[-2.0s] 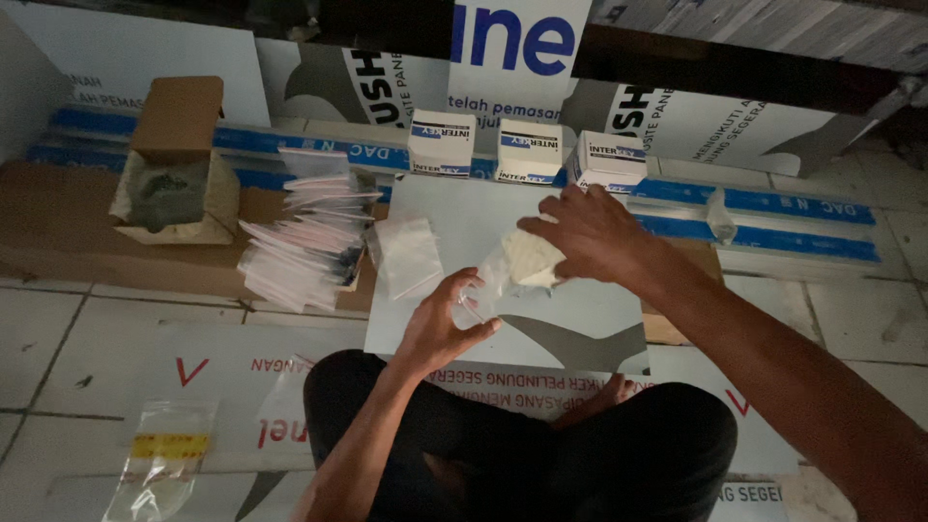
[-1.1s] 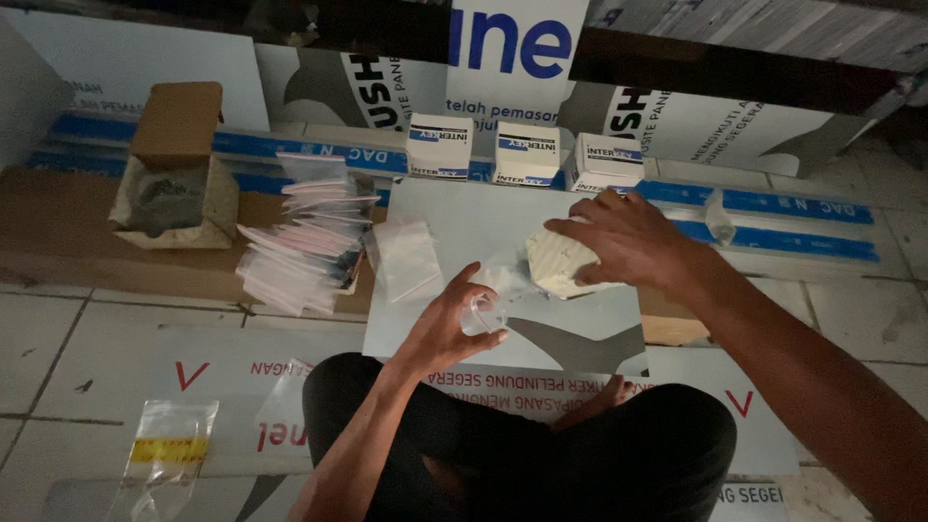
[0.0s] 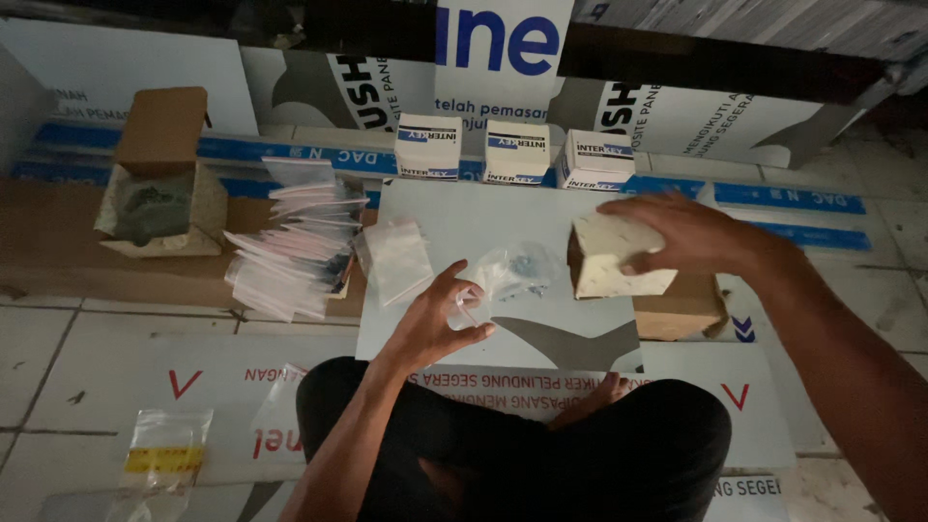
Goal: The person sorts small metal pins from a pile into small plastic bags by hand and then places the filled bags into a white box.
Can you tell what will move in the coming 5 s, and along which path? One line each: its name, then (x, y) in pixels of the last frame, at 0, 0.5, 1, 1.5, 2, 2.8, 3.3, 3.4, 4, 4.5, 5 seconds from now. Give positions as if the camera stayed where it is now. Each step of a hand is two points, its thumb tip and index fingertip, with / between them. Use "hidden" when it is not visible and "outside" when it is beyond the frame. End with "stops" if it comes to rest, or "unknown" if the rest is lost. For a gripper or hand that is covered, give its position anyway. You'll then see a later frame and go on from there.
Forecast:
small cream cardboard box: (621, 257) (648, 260) (711, 254) (690, 254) (698, 249) stops
small clear zip bag: (467, 307) (471, 310) (473, 304) (465, 304) (454, 290) (451, 272) (442, 271) (439, 275) (434, 280) (449, 271) (448, 268)
clear plastic liner bag: (515, 271) (515, 271) (515, 271) (515, 271) (506, 267) (504, 259) (495, 254) (495, 255) (491, 253) (499, 276) (496, 263)
pile of small metal pins: (525, 267) (525, 267) (525, 267) (525, 267) (518, 274) (517, 279) (502, 288) stops
left hand: (490, 330)/(480, 293) (493, 330)/(485, 303) (495, 328)/(483, 289) (489, 323)/(476, 277) (486, 313)/(473, 276) (480, 284)/(470, 259) (471, 283)/(459, 257) (465, 289)/(456, 259) (463, 295)/(446, 255) (475, 282)/(462, 248) (475, 281)/(459, 240)
right hand: (618, 274)/(603, 208) (679, 296)/(654, 224) (703, 269)/(784, 246) (674, 259)/(736, 209) (527, 279)/(501, 236) (530, 252)/(527, 228) (523, 247)/(522, 229) (524, 246)/(523, 223) (510, 250)/(524, 234) (493, 255)/(492, 244) (535, 279)/(529, 269)

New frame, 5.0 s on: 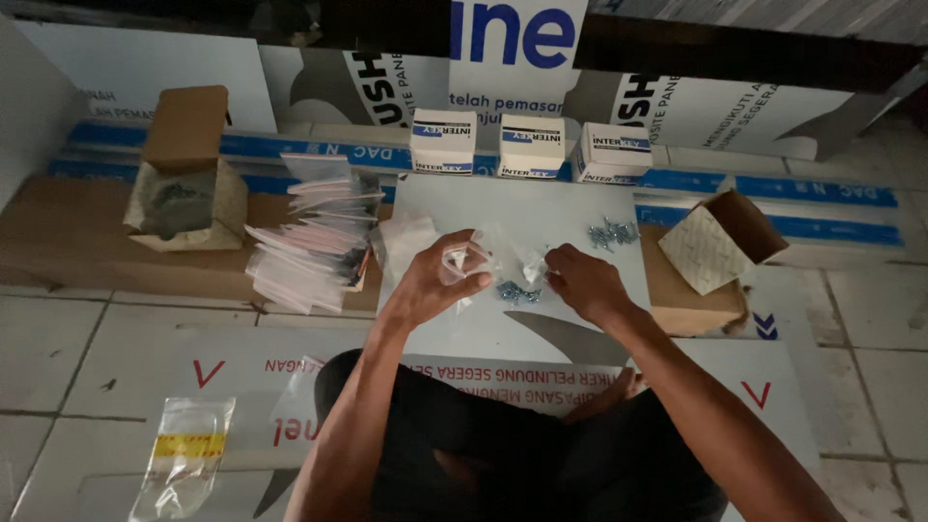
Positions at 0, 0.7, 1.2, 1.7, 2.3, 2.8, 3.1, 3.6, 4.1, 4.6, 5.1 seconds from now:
small clear zip bag: (464, 262) (446, 255) (447, 252) (447, 249) (460, 254) (456, 256) (459, 267) (483, 280) (511, 295) (464, 276) (447, 277)
clear plastic liner bag: (512, 258) (501, 258) (505, 258) (514, 249) (529, 235) (539, 246) (539, 221) (559, 279) (634, 278) (787, 209) hidden
left hand: (490, 275)/(475, 234) (472, 272)/(457, 230) (478, 268)/(463, 225) (479, 267)/(466, 222) (491, 278)/(477, 216) (483, 279)/(472, 220) (487, 293)/(480, 243) (511, 304)/(510, 262) (536, 331)/(544, 281) (484, 304)/(495, 258) (477, 306)/(478, 249)
right hand: (551, 274)/(545, 264) (549, 265)/(543, 260) (554, 261)/(547, 251) (565, 248)/(557, 231) (560, 244)/(555, 213) (561, 250)/(567, 226) (579, 236)/(576, 217) (543, 290)/(552, 219) (609, 291)/(595, 242) (760, 223)/(792, 191) (731, 220)/(729, 205)

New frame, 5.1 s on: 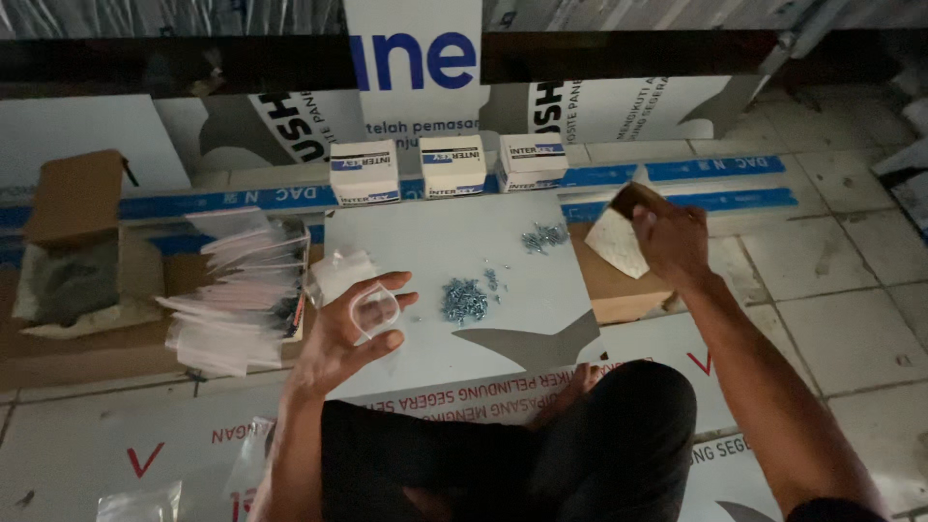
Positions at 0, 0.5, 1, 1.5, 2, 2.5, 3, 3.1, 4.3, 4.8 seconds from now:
small cream cardboard box: (626, 232) (624, 232) (641, 232) (728, 278) (692, 292) stops
small clear zip bag: (373, 313) (368, 308) (374, 308) (365, 311) (364, 312) (388, 323) (387, 325) (385, 323) (397, 320) (386, 317)
left hand: (407, 337)/(401, 279) (406, 331)/(395, 278) (406, 329)/(400, 277) (396, 331)/(391, 279) (393, 330)/(384, 277) (420, 343)/(406, 288) (410, 331)/(399, 280) (406, 330)/(393, 280) (427, 327)/(395, 298) (420, 316)/(390, 297)
right hand: (639, 207)/(636, 193) (614, 228)/(631, 207) (643, 233)/(640, 192) (741, 271)/(746, 242) (713, 226)/(727, 247) (471, 308)/(448, 289) (394, 320)/(379, 325) (395, 314)/(375, 318) (422, 301)/(416, 289) (520, 251)/(515, 253)

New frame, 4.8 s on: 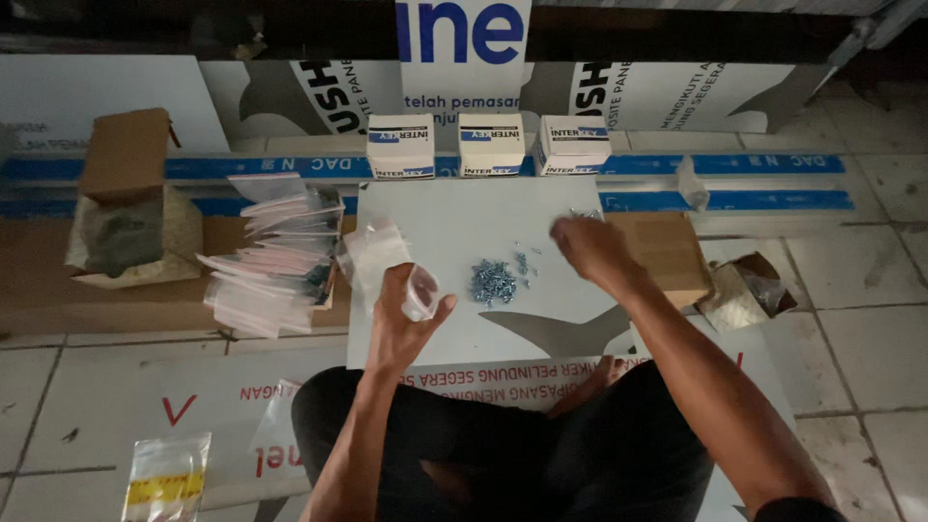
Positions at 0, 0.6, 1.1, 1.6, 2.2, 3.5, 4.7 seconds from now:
small clear zip bag: (420, 294) (438, 291) (436, 287) (437, 289) (444, 291) (442, 282) (454, 287)
left hand: (455, 296)/(425, 275) (478, 302)/(442, 274) (471, 295)/(441, 264) (469, 293)/(438, 264) (478, 299)/(446, 268) (475, 288)/(444, 262) (483, 294)/(453, 274)
right hand: (557, 238)/(551, 240) (521, 248)/(520, 241) (523, 237)/(522, 232) (541, 274)/(541, 273) (499, 242)/(493, 239) (502, 231)/(492, 225) (473, 259)/(470, 252)

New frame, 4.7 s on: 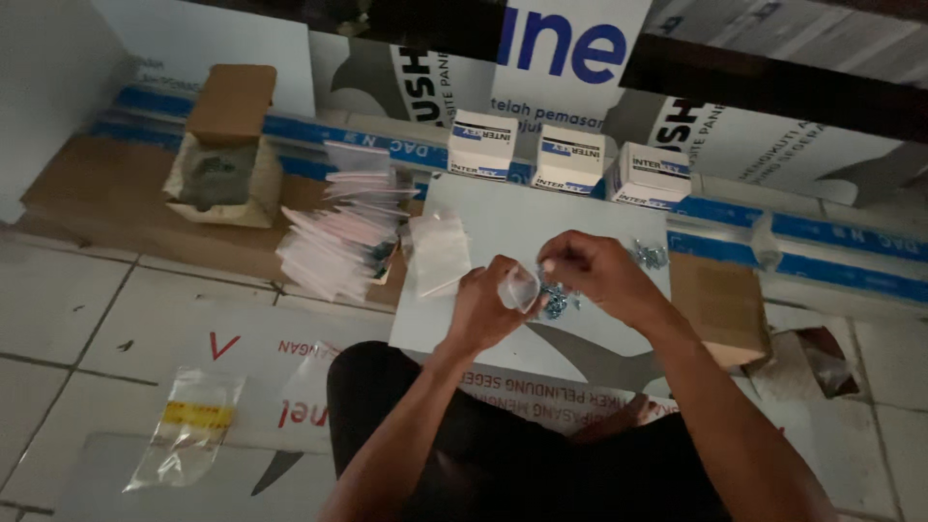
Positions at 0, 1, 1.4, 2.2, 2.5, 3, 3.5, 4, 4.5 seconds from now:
small clear zip bag: (518, 290) (504, 285) (483, 271) (499, 276) (486, 272) (497, 278) (507, 288) (502, 281) (505, 279)
left hand: (545, 303)/(519, 276) (532, 292)/(512, 270) (515, 280)/(493, 250) (529, 287)/(505, 256) (517, 281)/(493, 256) (524, 289)/(502, 259) (531, 299)/(513, 263) (533, 292)/(510, 263) (532, 288)/(509, 262)
right hand: (546, 267)/(543, 259) (533, 242)/(524, 232) (589, 270)/(584, 259) (564, 247)/(550, 236) (584, 290)/(580, 280) (584, 279)/(582, 272) (521, 273)/(517, 268) (561, 238)/(549, 230) (592, 274)/(591, 276)

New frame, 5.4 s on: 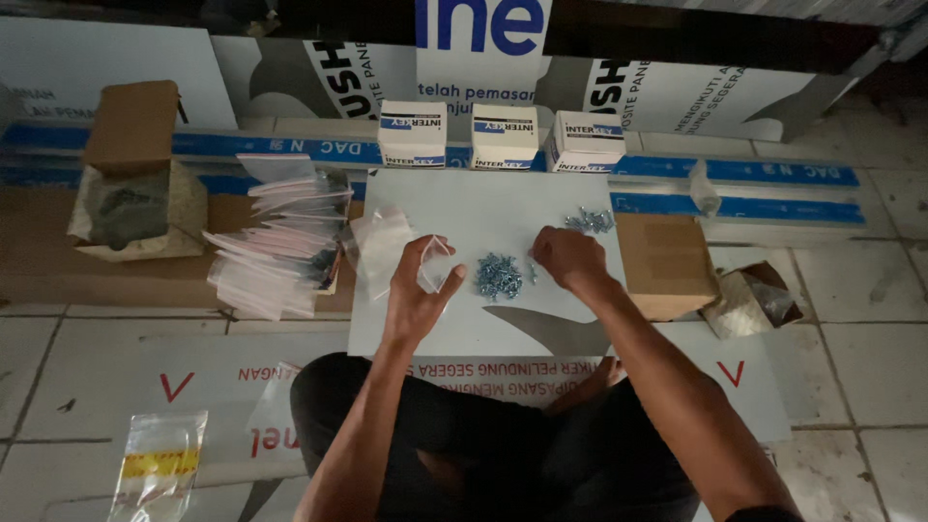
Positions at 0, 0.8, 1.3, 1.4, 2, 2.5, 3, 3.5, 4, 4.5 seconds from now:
small clear zip bag: (436, 265) (445, 270) (443, 273) (443, 274) (441, 278) (452, 276) (447, 272) (423, 257) (451, 264) (432, 263)
left hand: (465, 264)/(443, 237) (469, 278)/(461, 248) (471, 315)/(482, 289) (472, 322)/(480, 285) (474, 290)/(460, 262) (475, 283)/(465, 265) (477, 275)/(461, 258) (456, 254)/(444, 241) (476, 267)/(462, 253) (467, 264)/(442, 255)
right hand: (542, 246)/(540, 252) (462, 279)/(458, 274) (449, 310)/(457, 318) (455, 310)/(459, 319) (553, 237)/(554, 238) (544, 267)/(543, 273) (494, 244)/(481, 235) (540, 281)/(534, 274) (467, 247)/(470, 240) (546, 270)/(538, 263)

